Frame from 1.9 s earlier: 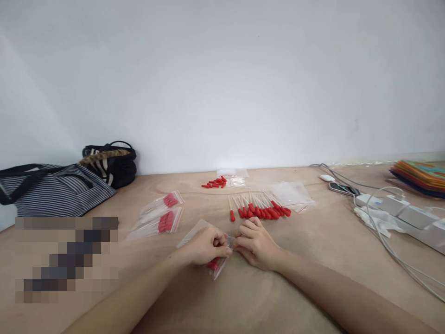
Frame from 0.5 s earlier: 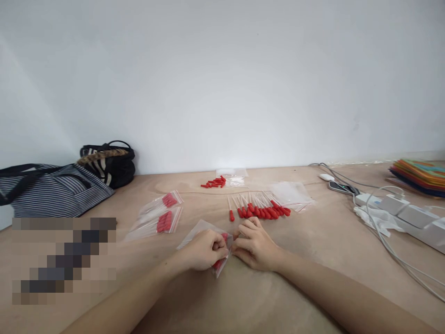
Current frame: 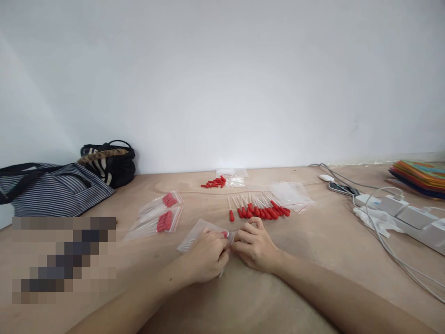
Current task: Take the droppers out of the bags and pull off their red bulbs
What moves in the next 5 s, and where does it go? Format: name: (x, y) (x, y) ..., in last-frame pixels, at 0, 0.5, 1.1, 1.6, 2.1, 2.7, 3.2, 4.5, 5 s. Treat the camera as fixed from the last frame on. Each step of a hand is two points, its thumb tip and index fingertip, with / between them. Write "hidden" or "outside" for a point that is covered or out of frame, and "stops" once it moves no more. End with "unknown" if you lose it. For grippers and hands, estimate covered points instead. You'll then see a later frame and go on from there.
clear zip bag: (205, 239) (205, 238) (210, 242) (212, 244) stops
bunch of red-bulb droppers: hidden hidden hidden hidden hidden hidden (225, 249) (241, 242) (251, 237)
red-bulb dropper: hidden hidden hidden hidden hidden hidden hidden (235, 247) (247, 253)
left hand: (225, 250)/(224, 261) (221, 241)/(216, 252) (205, 256)/(213, 233) (209, 248)/(213, 234) (212, 257)/(215, 238) (212, 257)/(216, 239) (211, 258)/(215, 243) (204, 247)/(209, 245) (200, 244)/(206, 241)
right hand: (234, 244)/(234, 250) (232, 248)/(236, 257) (231, 246)/(231, 251) (224, 261)/(222, 247) (224, 266)/(227, 250) (225, 262)/(228, 249) (226, 260)/(226, 257) (244, 255)/(238, 241) (259, 247)/(251, 234)

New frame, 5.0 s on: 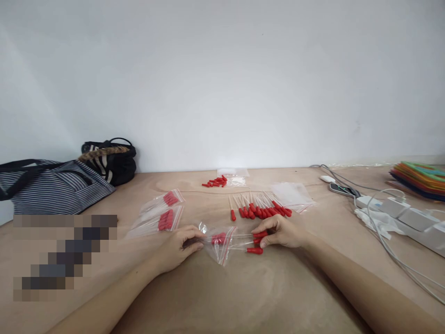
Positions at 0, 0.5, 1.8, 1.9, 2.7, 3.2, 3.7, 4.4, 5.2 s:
bunch of red-bulb droppers: (253, 237) (262, 200) (236, 209) (236, 209) hidden hidden hidden hidden hidden
red-bulb dropper: (248, 250) (248, 250) (259, 256) (270, 247) (238, 216) (235, 212) (235, 212) (235, 212) hidden
bunch of red-bulb droppers: (214, 239) (214, 238) (214, 238) (214, 238) (215, 239) (219, 244) (223, 245) (229, 247) (266, 213)
right hand: (261, 246)/(252, 234) (259, 202)/(256, 200) (268, 260)/(277, 260) (278, 247)/(288, 250) (238, 221)/(241, 224) (223, 254)/(232, 246) (227, 254)/(231, 247) (233, 256)/(237, 249) (271, 210)/(271, 216)

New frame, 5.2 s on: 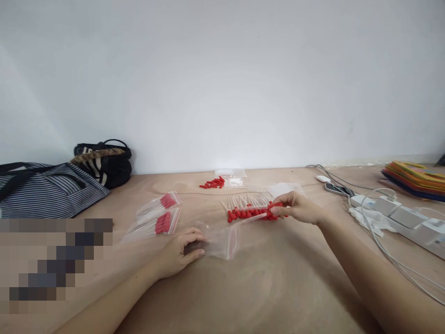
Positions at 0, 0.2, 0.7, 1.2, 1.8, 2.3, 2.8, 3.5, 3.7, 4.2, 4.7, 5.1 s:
clear zip bag: (216, 241) (219, 243) (218, 245) (217, 244) (223, 238) (230, 246) (290, 196) stops
clear zip bag: (159, 205) (159, 205) (159, 205) (159, 205) (159, 205) (159, 205) (159, 205) (162, 203) (162, 203) (188, 209) (208, 243) (209, 245)
bunch of red-bulb droppers: (264, 214) (262, 195) (236, 208) hidden hidden hidden hidden hidden hidden hidden hidden hidden
red-bulb dropper: hidden hidden hidden (213, 214) (201, 202) (220, 209) (229, 213) (231, 215) (231, 215) (231, 215) hidden hidden
left hand: (203, 252)/(210, 244) (203, 251)/(210, 243) (204, 252)/(210, 245) (202, 245)/(206, 239) (202, 207)/(202, 204) (219, 208)/(218, 210) (226, 208)/(226, 208) (176, 205)/(169, 198) (171, 204)/(167, 205) (183, 211)/(191, 208) (223, 263)/(222, 243) (223, 263)/(226, 236)
right hand: (270, 212)/(269, 217) (260, 195)/(260, 199) (237, 208)/(236, 209) (232, 208)/(234, 213) (235, 244)/(241, 238) (246, 243)/(249, 243) (301, 195)/(304, 196) (249, 240)/(245, 241) (239, 256)/(237, 255) (240, 251)/(240, 252) (238, 248)/(233, 247) (237, 251)/(225, 238)

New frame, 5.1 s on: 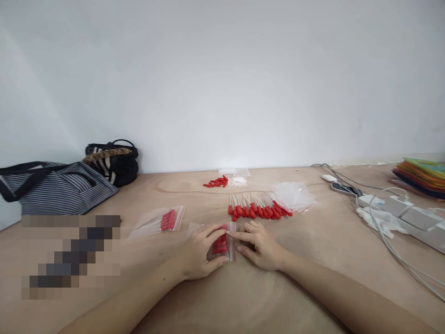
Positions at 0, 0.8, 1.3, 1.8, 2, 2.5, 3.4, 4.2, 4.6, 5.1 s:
clear zip bag: (212, 241) (214, 253) (211, 250) (212, 254) (212, 255) (212, 254) (214, 256) (214, 259) (215, 259) (219, 246)
left hand: (225, 260)/(229, 233) (228, 232)/(227, 227) (231, 222)/(230, 228) (232, 236)/(236, 238) (233, 236)/(232, 242) (232, 232)/(233, 244) (234, 232)/(236, 242) (237, 238)/(237, 242) (236, 235)/(237, 243) (220, 264)/(224, 232)
right hand: (239, 249)/(227, 235) (231, 248)/(236, 248) (231, 247)/(234, 247) (238, 243)/(238, 250) (237, 240)/(239, 252) (237, 242)/(236, 250) (240, 242)/(236, 248) (240, 242)/(238, 251) (243, 241)/(242, 250) (237, 245)/(237, 244)

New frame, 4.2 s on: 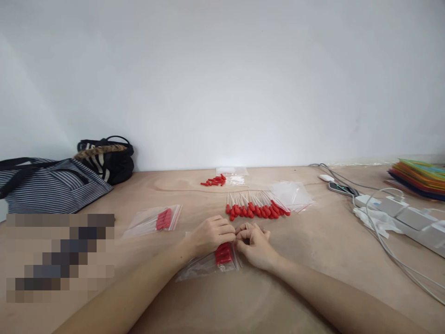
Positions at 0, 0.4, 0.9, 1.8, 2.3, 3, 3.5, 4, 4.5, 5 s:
clear zip bag: (211, 260) (211, 260) (216, 247) stops
bunch of red-bulb droppers: hidden hidden hidden hidden (227, 248) (235, 246) (264, 211) (223, 205) (223, 213) (223, 211)
left hand: (234, 238)/(234, 242) (233, 236)/(235, 243) (217, 265)/(221, 232) (217, 260)/(225, 238) (216, 261)/(223, 239) (214, 259)/(222, 239) (211, 256)/(218, 240) stops
right hand: (237, 242)/(235, 251) (240, 241)/(239, 250) (234, 245)/(234, 244) (228, 260)/(234, 245) (228, 256)/(226, 245) (240, 252)/(239, 246) (271, 207)/(269, 209) (223, 206)/(222, 211) (225, 215)/(223, 218) (243, 236)/(241, 237)

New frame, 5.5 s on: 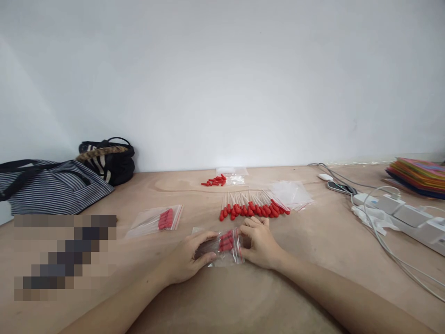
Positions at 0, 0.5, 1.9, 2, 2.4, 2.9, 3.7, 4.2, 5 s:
bunch of red-bulb droppers: (224, 243) (226, 245) (258, 221) (266, 211) (235, 193) (217, 208) (207, 207) (204, 206) (215, 209)
left hand: (214, 253)/(219, 237) (216, 256)/(223, 238) (214, 258)/(221, 239) (214, 258)/(221, 240) (214, 258)/(222, 240) (214, 259)/(221, 240) (205, 220)/(208, 215) (203, 203)/(202, 200) (218, 206)/(214, 211)
right hand: (235, 251)/(236, 242) (232, 253)/(234, 243) (264, 222)/(261, 218) (272, 212)/(268, 208) (235, 196)/(231, 195) (215, 211)/(216, 210) (232, 212)/(234, 217) (253, 229)/(256, 238) (242, 241)/(238, 243)

